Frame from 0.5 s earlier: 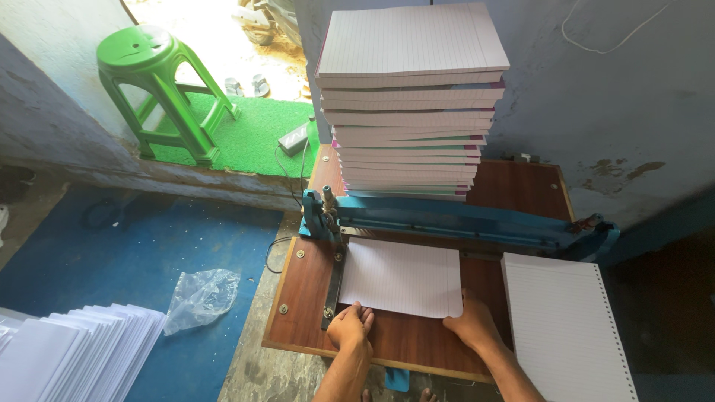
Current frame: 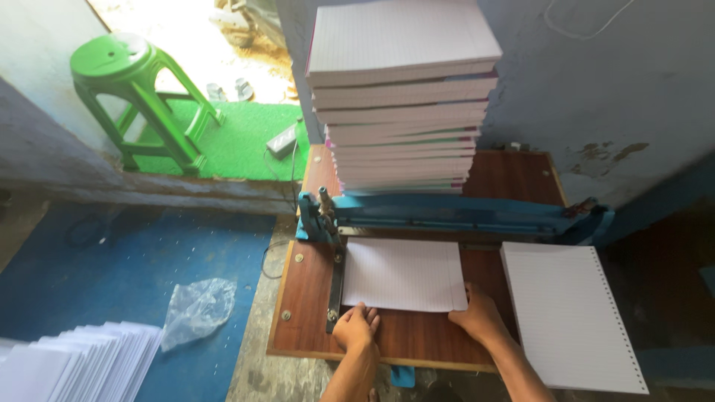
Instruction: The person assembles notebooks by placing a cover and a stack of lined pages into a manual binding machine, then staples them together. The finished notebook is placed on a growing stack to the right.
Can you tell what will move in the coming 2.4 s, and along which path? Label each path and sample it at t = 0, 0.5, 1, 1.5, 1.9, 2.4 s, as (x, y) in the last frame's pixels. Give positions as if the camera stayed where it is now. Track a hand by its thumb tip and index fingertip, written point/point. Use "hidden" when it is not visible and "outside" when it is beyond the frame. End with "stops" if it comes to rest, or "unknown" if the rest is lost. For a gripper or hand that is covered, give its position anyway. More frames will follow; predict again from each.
left hand: (359, 304)/(362, 305) (356, 303)/(360, 305) (356, 303)/(359, 305) (357, 304)/(360, 306) (357, 304)/(360, 306) (378, 325)/(377, 325)
right hand: (451, 314)/(463, 285) (447, 313)/(460, 285) (447, 313)/(459, 284) (448, 312)/(459, 285) (455, 298)/(467, 283) (472, 308)/(484, 296)

